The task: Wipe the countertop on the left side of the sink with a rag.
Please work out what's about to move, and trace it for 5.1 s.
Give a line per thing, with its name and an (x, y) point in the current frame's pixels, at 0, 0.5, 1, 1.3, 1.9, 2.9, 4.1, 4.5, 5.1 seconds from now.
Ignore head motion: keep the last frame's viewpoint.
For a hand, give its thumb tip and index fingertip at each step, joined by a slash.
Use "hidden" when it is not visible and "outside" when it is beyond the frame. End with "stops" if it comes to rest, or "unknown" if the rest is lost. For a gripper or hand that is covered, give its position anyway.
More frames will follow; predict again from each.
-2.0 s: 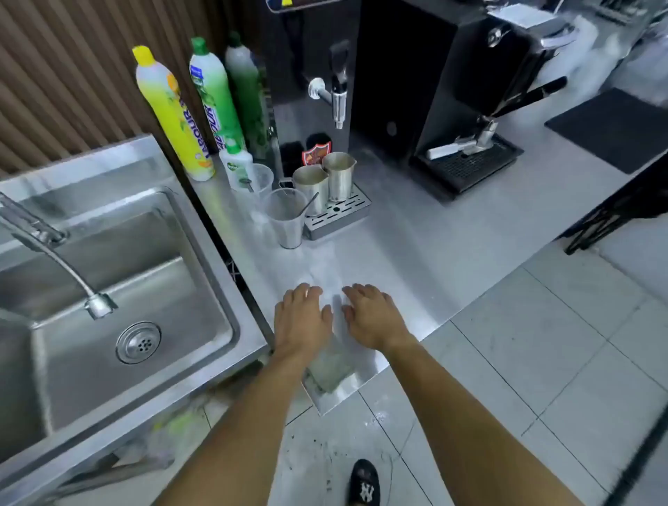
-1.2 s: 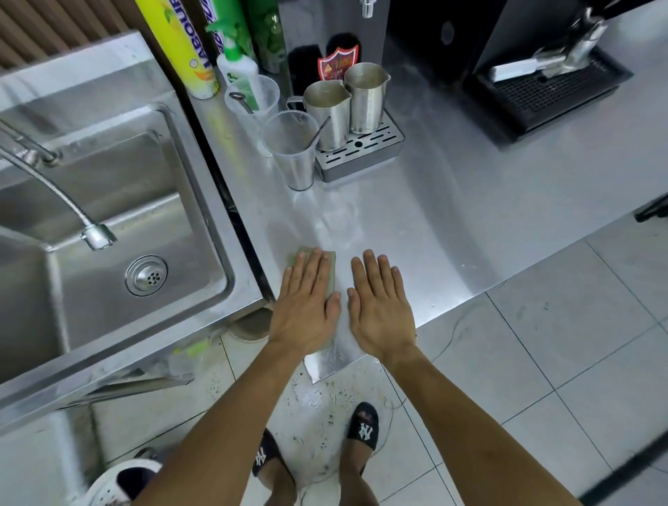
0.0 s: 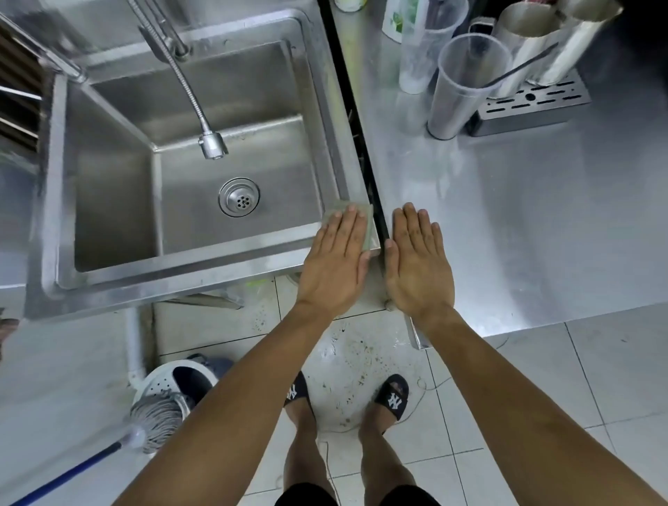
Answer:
gray-green rag: (350, 230) (321, 233) (183, 264) (191, 264) (149, 272) (83, 285) (53, 284) (59, 278) (54, 242)
left hand: (363, 249)/(354, 215) (347, 249)/(339, 219) (198, 272)/(195, 243) (204, 275)/(207, 243) (163, 279)/(166, 252) (96, 289)/(75, 273) (49, 280)/(25, 262) (54, 273)/(36, 249) (57, 235)/(46, 208)
right hand: (393, 243)/(403, 211) (384, 242)/(392, 209) (251, 263)/(259, 232) (252, 268)/(253, 235) (206, 285)/(201, 250) (161, 292)/(143, 270) (125, 291)/(108, 276) stops

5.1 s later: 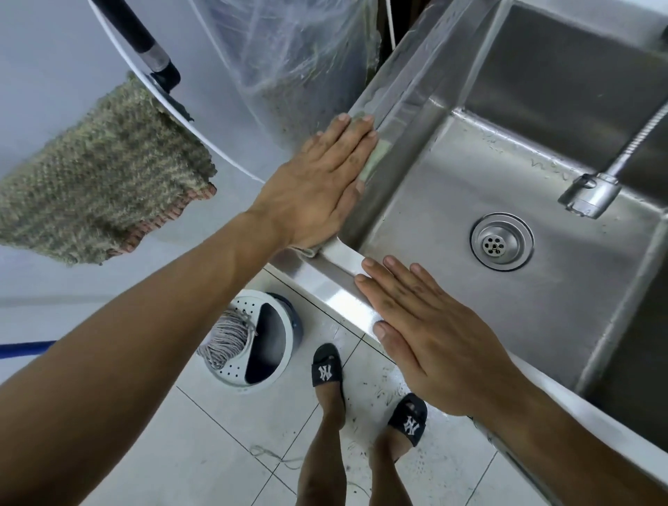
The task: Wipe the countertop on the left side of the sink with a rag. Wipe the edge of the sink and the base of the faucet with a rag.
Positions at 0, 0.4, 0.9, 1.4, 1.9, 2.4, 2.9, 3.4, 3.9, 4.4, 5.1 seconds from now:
gray-green rag: (347, 183) (334, 203) (331, 215) (348, 245) (333, 186) (361, 167) (359, 166) (338, 181) (385, 105) (390, 83) (442, 8)
left hand: (360, 179)/(367, 131) (339, 209)/(351, 162) (340, 221)/(345, 171) (369, 271)/(363, 224) (351, 173)/(365, 126) (374, 151)/(377, 105) (373, 150)/(380, 105) (315, 211)/(289, 165) (342, 212)/(331, 155) (357, 189)/(362, 140) (389, 137)/(393, 94)
right hand: (383, 321)/(367, 274) (381, 319)/(367, 272) (381, 318)/(368, 271) (390, 316)/(382, 269) (386, 316)/(380, 267) (380, 320)/(369, 267) (337, 289)/(310, 248) (332, 161)/(316, 127) (354, 145)/(326, 115) (384, 97)/(364, 76) (436, 3)/outside

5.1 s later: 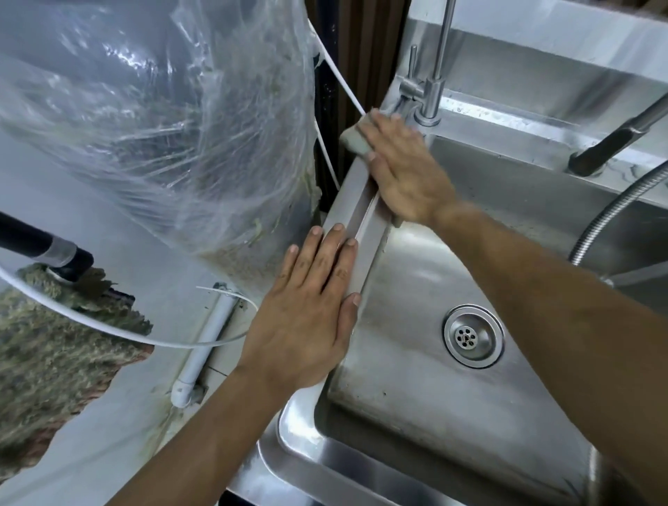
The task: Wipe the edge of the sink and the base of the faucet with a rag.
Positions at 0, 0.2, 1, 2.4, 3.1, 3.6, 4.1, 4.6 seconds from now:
gray-green rag: (376, 151) (381, 145) (408, 108) (399, 119) (393, 110) (394, 109) (414, 132) (520, 101)
left hand: (352, 292)/(346, 241) (351, 290)/(346, 241) (377, 238)/(370, 195) (381, 208)/(374, 159) stops
right hand: (370, 151)/(363, 120) (372, 151)/(377, 113) (379, 128)/(373, 89) (377, 118)/(376, 86) (375, 110)/(387, 83) (371, 95)/(390, 70) (401, 146)/(409, 112) (544, 103)/(538, 82)

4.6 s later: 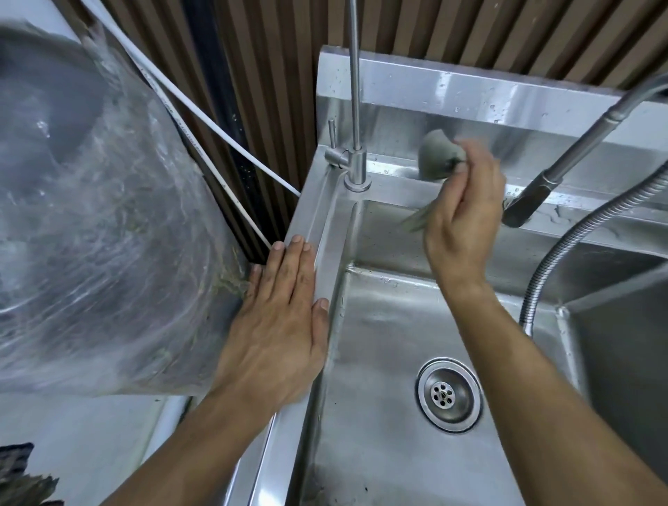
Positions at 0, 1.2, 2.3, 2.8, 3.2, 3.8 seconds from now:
gray-green rag: (438, 167) (400, 170) (411, 181) stops
left hand: (318, 297)/(304, 241) (340, 244)/(329, 202) stops
right hand: (461, 168)/(451, 148) (376, 186)/(366, 151) (409, 214)/(404, 167) (407, 213)/(402, 165) (418, 167)/(421, 161) (387, 179)/(385, 149)

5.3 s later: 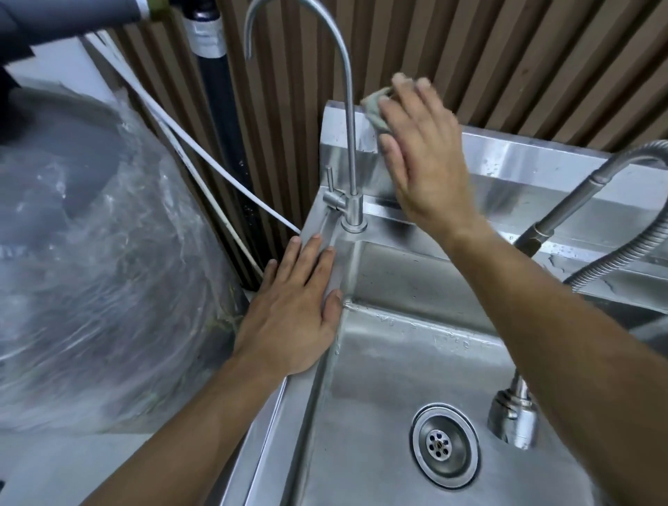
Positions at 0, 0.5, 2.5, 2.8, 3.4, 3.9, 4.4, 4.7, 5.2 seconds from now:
gray-green rag: (388, 113) (336, 131) hidden (366, 168) (333, 146) (345, 119) (326, 120) (429, 139) (455, 142)
left hand: (336, 287)/(329, 241) (335, 286)/(330, 241) (344, 281)/(331, 237) (347, 286)/(331, 237) (347, 284)/(332, 239) (344, 283)/(332, 234) (333, 257)/(333, 233) (326, 257)/(330, 233) (321, 184)/(321, 148)
right hand: (389, 131)/(389, 93) (347, 161)/(324, 121) unknown

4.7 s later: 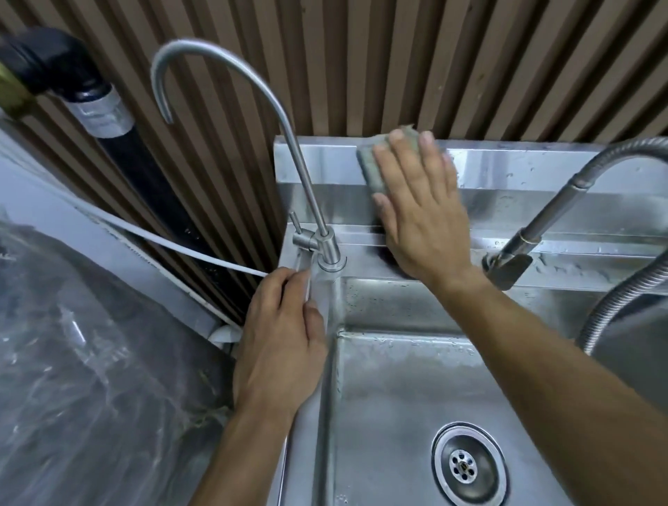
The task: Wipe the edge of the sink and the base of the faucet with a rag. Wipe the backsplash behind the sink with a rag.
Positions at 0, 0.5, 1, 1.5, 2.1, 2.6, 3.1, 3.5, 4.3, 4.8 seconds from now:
gray-green rag: (391, 162) (420, 160) (469, 163) (450, 163) (495, 161) (464, 175) (407, 244) (405, 237) (396, 248) (432, 244)
left hand: (305, 306)/(305, 276) (284, 232)/(276, 191) (324, 169)/(316, 129) (290, 206)/(285, 160) (388, 177)/(385, 123) (386, 178)/(391, 127) (386, 177)/(395, 125) (386, 178)/(393, 128) (435, 163)/(444, 105) (433, 164)/(442, 112)
right hand: (384, 188)/(386, 140) (401, 182)/(423, 137) (447, 185)/(479, 145) (425, 187)/(451, 144) (467, 182)/(504, 146) (454, 201)/(471, 160) (392, 259)/(406, 231) (384, 255)/(417, 228) (372, 254)/(394, 227) (424, 257)/(442, 231)

